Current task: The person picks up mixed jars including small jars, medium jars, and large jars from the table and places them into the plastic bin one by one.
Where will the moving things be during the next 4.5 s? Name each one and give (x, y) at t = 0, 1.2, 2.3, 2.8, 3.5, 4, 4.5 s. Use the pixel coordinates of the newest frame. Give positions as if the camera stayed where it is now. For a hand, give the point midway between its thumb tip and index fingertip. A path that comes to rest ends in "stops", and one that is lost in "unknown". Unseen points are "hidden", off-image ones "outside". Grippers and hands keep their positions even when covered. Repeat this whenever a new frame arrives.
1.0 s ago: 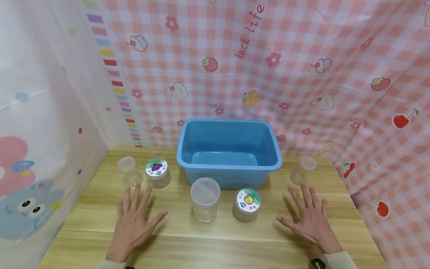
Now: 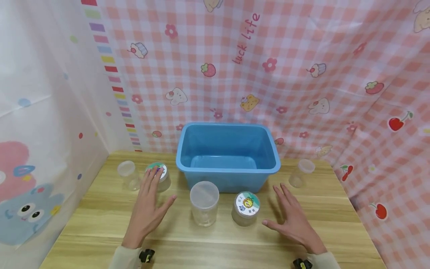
short clear jar with pineapple label lid: (246, 208) (246, 208) (244, 209) (244, 207) (245, 197) (247, 184) (250, 171)
left hand: (170, 180) (190, 170) stops
right hand: (265, 200) (247, 204) (241, 205) (241, 203) (242, 194) (245, 182) (247, 169)

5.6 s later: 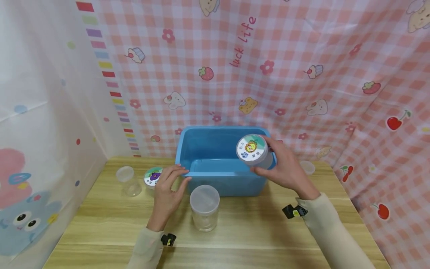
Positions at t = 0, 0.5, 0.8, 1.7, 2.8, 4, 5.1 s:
short clear jar with pineapple label lid: (255, 152) (255, 151) (254, 153) (210, 159) stops
right hand: (252, 152) (251, 151) (252, 153) (247, 158) (234, 183) (222, 200) (208, 198)

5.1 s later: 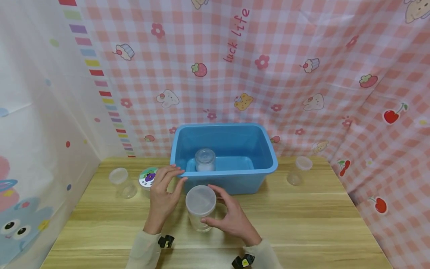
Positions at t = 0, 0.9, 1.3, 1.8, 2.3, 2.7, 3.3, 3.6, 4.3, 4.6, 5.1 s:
large clear jar with frosted lid: (201, 208) (200, 213) (201, 214) (203, 213) (206, 212) (209, 208) (222, 196) (229, 187) (248, 160) (249, 147) (247, 147)
right hand: (205, 198) (203, 203) (206, 205) (208, 205) (211, 205) (215, 204) (227, 192) (234, 184) (251, 159) (253, 148) (244, 147)

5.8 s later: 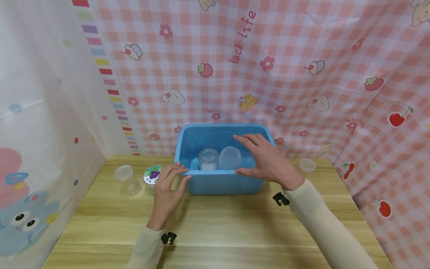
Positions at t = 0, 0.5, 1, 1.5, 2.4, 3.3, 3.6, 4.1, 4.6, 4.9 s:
right hand: (233, 154) (242, 149) (259, 143) (274, 139) (296, 144) (304, 156) (303, 159) (301, 164) stops

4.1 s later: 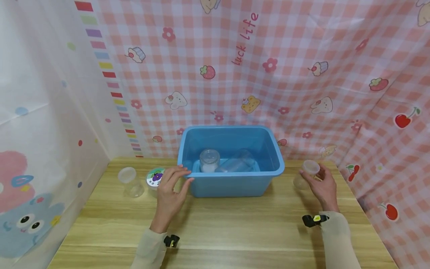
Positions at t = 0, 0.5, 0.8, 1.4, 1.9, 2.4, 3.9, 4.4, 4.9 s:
small clear jar with frosted lid: (306, 174) (305, 174) (304, 173) (303, 167) (303, 161) (302, 155) (277, 142) (260, 147) hidden
right hand: (305, 166) (304, 167) (302, 166) (302, 160) (302, 154) (300, 149) (274, 141) (258, 146) (249, 153)

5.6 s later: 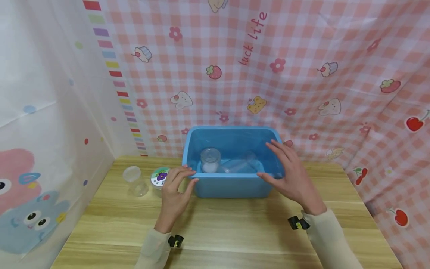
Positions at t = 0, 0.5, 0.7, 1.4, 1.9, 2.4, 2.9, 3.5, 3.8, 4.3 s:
left hand: (197, 175) (197, 175) (197, 174) (197, 175) (197, 174) (196, 174) (187, 171) (159, 163) (147, 160) (136, 164)
right hand: (259, 159) (261, 167) (259, 170) (260, 176) stops

